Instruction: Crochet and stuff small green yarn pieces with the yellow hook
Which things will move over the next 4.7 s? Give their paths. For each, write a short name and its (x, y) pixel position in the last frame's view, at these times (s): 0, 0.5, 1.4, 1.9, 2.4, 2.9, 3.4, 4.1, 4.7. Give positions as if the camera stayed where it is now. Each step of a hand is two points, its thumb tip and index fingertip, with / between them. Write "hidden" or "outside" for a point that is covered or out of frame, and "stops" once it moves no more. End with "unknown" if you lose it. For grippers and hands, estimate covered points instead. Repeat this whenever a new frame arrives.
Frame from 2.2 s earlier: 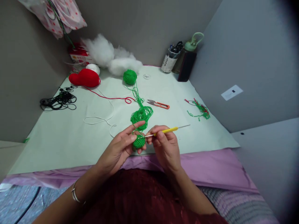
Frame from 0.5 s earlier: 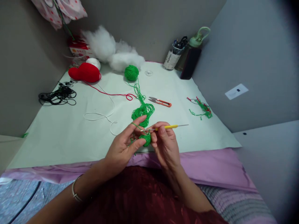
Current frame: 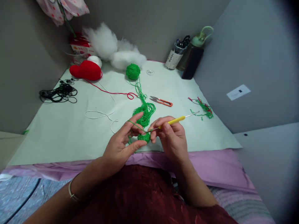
yellow crochet hook: (171, 123) (180, 123) (163, 171) (164, 161) (181, 159) (176, 134) (167, 134) (163, 133) (157, 134)
small green crocheted piece: (144, 137) (144, 138) (141, 134) (141, 136) (146, 144) (139, 143) (139, 135) (141, 139) (143, 140)
left hand: (146, 140)/(142, 113) (145, 139)/(144, 114) (145, 135)/(137, 113) (147, 139)/(139, 115) (146, 140)/(147, 120) (140, 137)/(147, 122) (144, 136)/(145, 121) (146, 144)/(140, 112) (136, 131)/(139, 114)
right hand: (163, 122)/(156, 126) (165, 127)/(156, 131) (145, 144)/(141, 142) (146, 144)/(140, 141) (157, 149)/(149, 140) (165, 134)/(158, 135) (155, 132)/(149, 132) (152, 133)/(148, 134) (142, 138)/(144, 136)

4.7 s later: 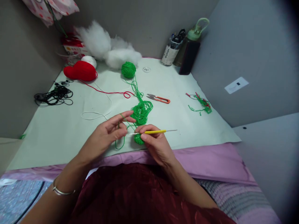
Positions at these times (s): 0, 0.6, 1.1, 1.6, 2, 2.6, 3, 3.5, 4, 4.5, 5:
yellow crochet hook: (153, 132) (154, 138) (157, 135) (162, 135) (160, 139) (165, 129) (165, 127) (169, 123) (169, 135) (167, 130) (166, 127)
small green crocheted piece: (139, 139) (138, 146) (139, 142) (141, 137) (138, 127) (139, 129) (140, 132) (135, 134) (140, 134) (136, 135) (138, 140)
left hand: (132, 130)/(135, 113) (118, 119)/(122, 119) unknown
right hand: (139, 137)/(141, 134) (138, 147)/(141, 143) (139, 143)/(142, 134) (140, 136)/(146, 130) (144, 131)/(143, 126) (151, 125)/(146, 125) (151, 126)/(147, 126) (161, 121)/(154, 125) (149, 131)/(143, 130) (152, 129)/(145, 129) (154, 127)/(150, 130)

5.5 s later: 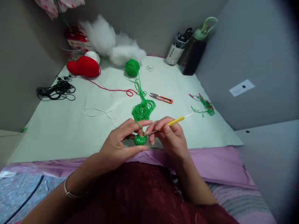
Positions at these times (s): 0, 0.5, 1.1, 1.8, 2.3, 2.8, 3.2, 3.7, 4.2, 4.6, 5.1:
yellow crochet hook: (173, 123) (174, 146) (154, 161) (180, 133) (174, 126) (172, 137) (172, 126) (174, 124) (173, 135) (175, 136) (171, 122)
small green crocheted piece: (140, 139) (138, 135) (142, 132) (136, 140) (135, 141) (142, 136) (141, 135) (141, 137) (140, 131) (141, 133) (142, 137)
left hand: (148, 147)/(154, 123) (146, 140)/(147, 118) (143, 131)/(146, 117) (140, 141)/(146, 121) (138, 130)/(149, 126) (147, 141)/(146, 121) (146, 141)/(146, 119) (146, 144)/(149, 124) (135, 125)/(140, 117) (140, 131)/(141, 117) (146, 143)/(145, 120)
right hand: (163, 126)/(157, 130) (152, 141)/(143, 140) (144, 136)/(137, 136) (163, 134)/(157, 133) (162, 129)/(157, 130) (153, 132)/(146, 133) (159, 127)/(152, 128) (162, 128)/(155, 131) (153, 132)/(145, 133) (156, 133)/(147, 133) (163, 125)/(156, 129)

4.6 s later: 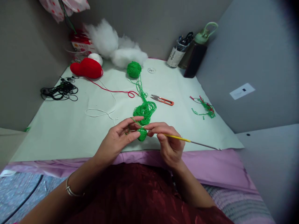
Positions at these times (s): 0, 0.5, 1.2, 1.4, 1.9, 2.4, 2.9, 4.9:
yellow crochet hook: (176, 138) (173, 124) (158, 167) (175, 157) (180, 137) (176, 131) (174, 135) (176, 159)
small green crocheted piece: (142, 134) (144, 139) (143, 135) (143, 139) (138, 140) (135, 141) (145, 140) (144, 138)
left hand: (142, 132)/(143, 118) (147, 144)/(146, 122) (147, 137)/(144, 116) (145, 136)/(147, 118) (141, 140)/(147, 121) (138, 129)/(150, 128) (151, 147)/(150, 124) (148, 142)/(147, 118)
right hand: (157, 134)/(149, 134) (164, 127)/(157, 131) (145, 144)/(139, 143) (153, 144)/(150, 139) (165, 136)/(157, 136) (165, 133)/(157, 134) (159, 133)/(153, 132) (152, 144)/(147, 140)

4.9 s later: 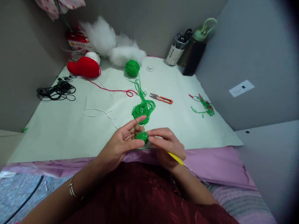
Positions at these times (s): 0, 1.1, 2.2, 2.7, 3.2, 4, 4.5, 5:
yellow crochet hook: (175, 157) (173, 132) (177, 137) (158, 165) (165, 163) (167, 165) (181, 145) (173, 128)
left hand: (146, 141)/(146, 117) (145, 137)/(151, 124) (147, 142)/(147, 120) (143, 137)/(144, 120) (147, 135)/(145, 117) (147, 135)/(150, 124) (142, 134)/(148, 122) (141, 130)/(150, 126)
right hand: (151, 143)/(146, 139) (166, 133)/(159, 132) (159, 139)/(150, 141) (145, 142)/(140, 141) (148, 144)/(142, 140) (149, 145)/(145, 141) (162, 141)/(156, 138) (164, 129)/(158, 132)

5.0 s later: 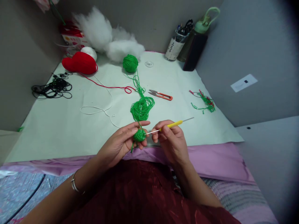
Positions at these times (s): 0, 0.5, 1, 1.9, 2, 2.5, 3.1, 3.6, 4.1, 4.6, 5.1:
yellow crochet hook: (172, 125) (178, 129) (180, 132) (179, 132) (179, 132) (179, 132) (180, 132) (181, 133) (180, 133) (178, 131) (177, 131)
left hand: (140, 127)/(149, 123) (142, 130)/(149, 128) (140, 128)/(145, 128) (141, 128)/(146, 128) (141, 128)/(146, 128) (139, 127)/(146, 129) (137, 126)/(146, 121) (144, 140)/(142, 115) (143, 136)/(142, 116) (139, 132)/(145, 132) (138, 130)/(144, 133)

